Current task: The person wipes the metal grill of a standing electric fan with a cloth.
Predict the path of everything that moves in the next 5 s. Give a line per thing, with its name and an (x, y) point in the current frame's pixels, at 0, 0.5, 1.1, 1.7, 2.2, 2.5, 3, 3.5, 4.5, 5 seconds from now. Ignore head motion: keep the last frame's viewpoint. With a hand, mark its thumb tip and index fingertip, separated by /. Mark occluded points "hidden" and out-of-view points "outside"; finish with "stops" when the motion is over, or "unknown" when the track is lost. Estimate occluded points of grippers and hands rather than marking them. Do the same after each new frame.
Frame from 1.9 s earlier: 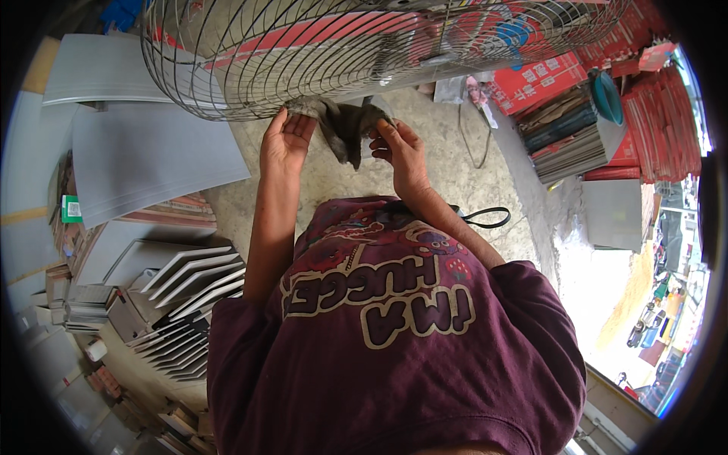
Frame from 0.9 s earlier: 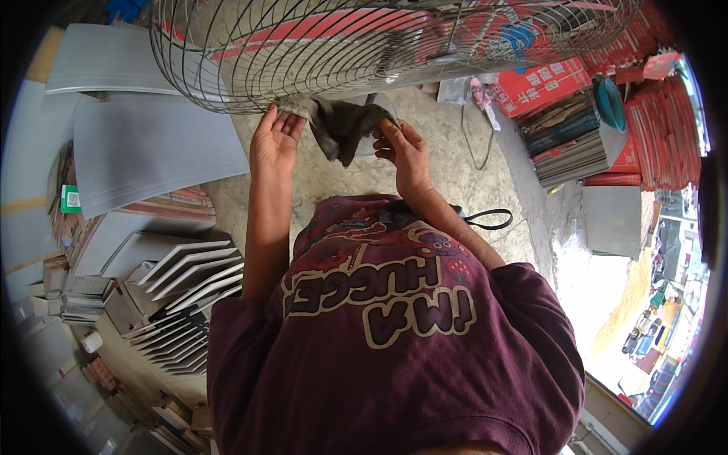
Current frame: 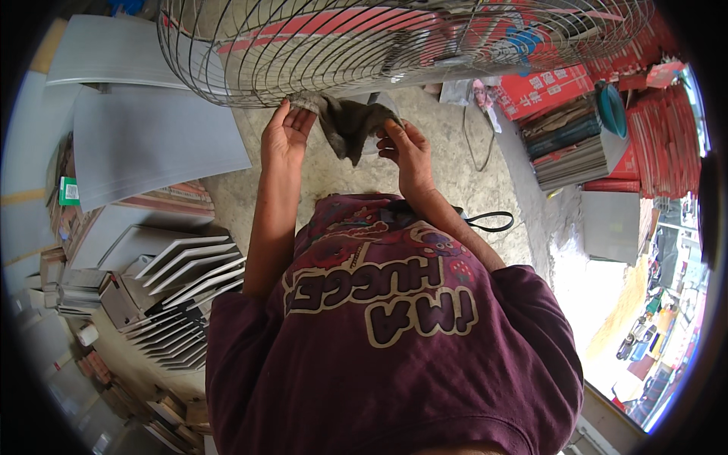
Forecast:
grey-green cleaning cloth: (347, 123) (326, 120) (343, 124) (318, 122) (339, 129) (327, 128) (315, 130) (320, 129) (332, 133) (308, 135)
left hand: (286, 99)/(289, 100) (253, 105)/(261, 98) (281, 102)/(285, 101) (242, 108)/(251, 100) (270, 107)/(275, 106) (252, 103)/(259, 101) (238, 117)/(241, 116) (235, 110)/(239, 109) (255, 110)/(258, 110) (225, 121)/(232, 114)

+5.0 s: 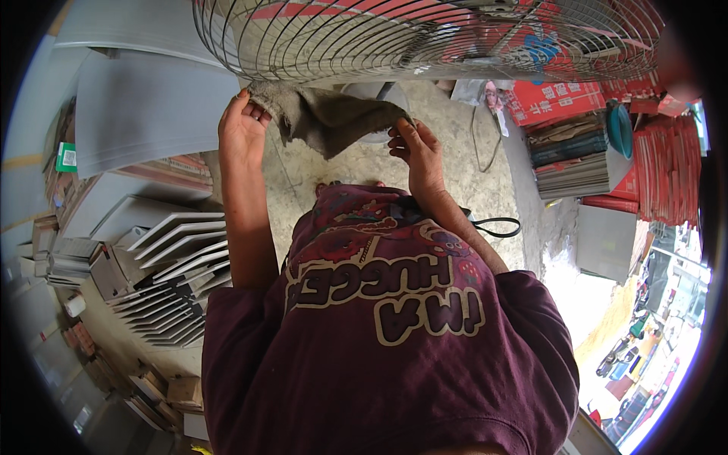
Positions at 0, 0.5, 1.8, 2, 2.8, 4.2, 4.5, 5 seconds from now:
grey-green cleaning cloth: (326, 116) (336, 113) (338, 117) (325, 116) (346, 116) (335, 122) (328, 115) (322, 112)
left hand: (240, 93)/(248, 87) (253, 84)/(254, 85) (253, 84)/(254, 86) (235, 81)/(234, 82) (267, 87)/(270, 88) (245, 91)/(245, 92) (234, 83)/(236, 83) (217, 87)/(218, 84)

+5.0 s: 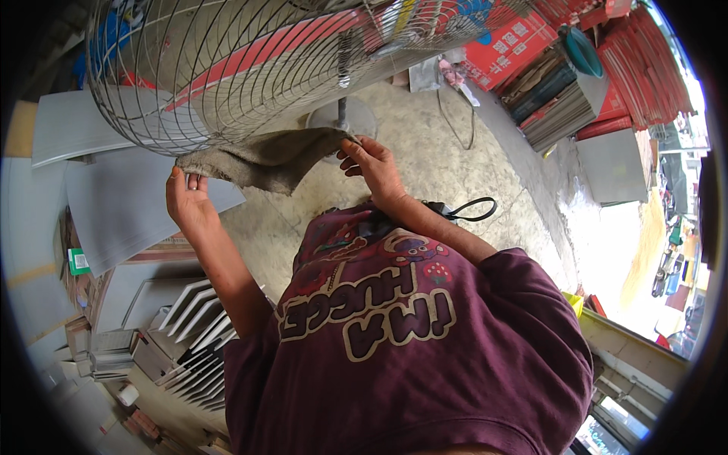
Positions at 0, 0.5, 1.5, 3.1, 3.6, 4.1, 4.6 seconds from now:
grey-green cleaning cloth: (267, 159) (311, 158) (363, 159) (457, 51) (447, 42) (512, 3) (436, 36)
left hand: (176, 170)/(178, 166) (248, 159)/(247, 160) (323, 168)/(324, 169) (348, 141)/(349, 135) (347, 130)/(348, 125) (375, 102)/(372, 92) (373, 111)/(373, 105)
right hand: (350, 143)/(343, 149) (360, 140)/(354, 147) (392, 132)/(385, 140) outside outside unknown

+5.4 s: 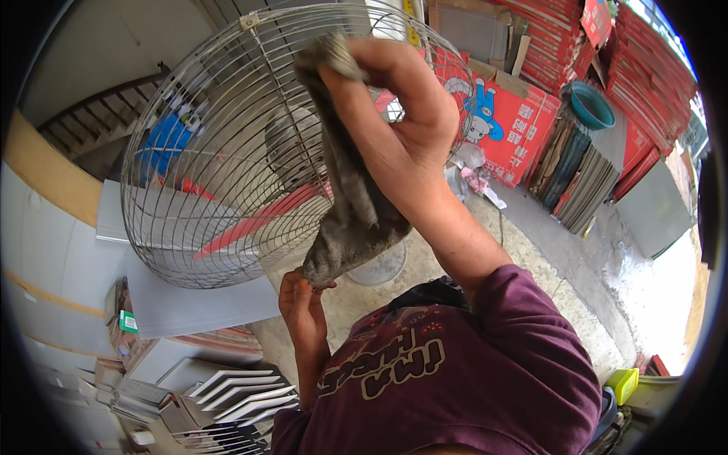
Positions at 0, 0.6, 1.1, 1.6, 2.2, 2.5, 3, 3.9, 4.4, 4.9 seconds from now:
grey-green cleaning cloth: (349, 199) (338, 168) (388, 151) (408, 150) (425, 153) (431, 152) (437, 147) (450, 101) (442, 84) (420, 131)
left hand: (300, 283)/(305, 275) (285, 252)/(285, 244) (312, 232)/(312, 228) (339, 228)/(341, 226) (350, 230)/(351, 226) (357, 219)/(352, 217) (359, 189)/(351, 185) (395, 107)/(407, 77) (400, 108)/(411, 75) (407, 120)/(418, 99)
right hand: (334, 82)/(342, 59) (318, 61)/(309, 32) (415, 55)/(411, 26) (443, 65)/(440, 45) (463, 78)/(462, 62) (471, 90)/(472, 74) (469, 88)/(469, 69) (459, 85)/(460, 66) (450, 96)/(453, 77) (430, 135)/(435, 123)

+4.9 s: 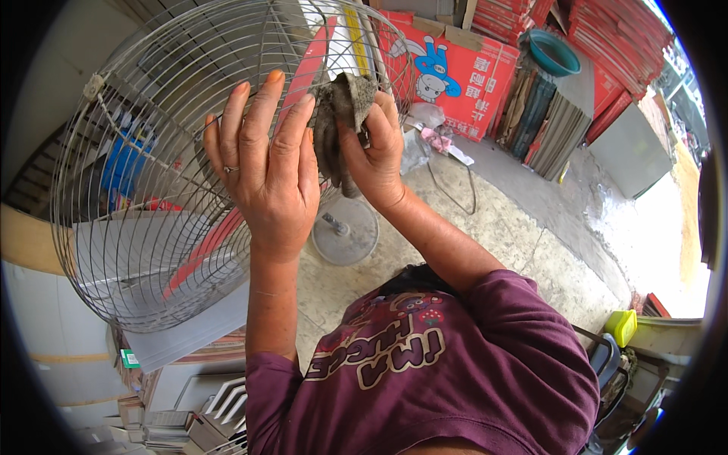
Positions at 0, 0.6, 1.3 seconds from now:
grey-green cleaning cloth: (339, 125) (346, 175) (351, 230)
left hand: (306, 128)/(311, 100) (340, 202)/(324, 178) (336, 241)/(330, 236)
right hand: (353, 126)/(354, 112) (351, 169)/(354, 157) (369, 236)/(354, 219)

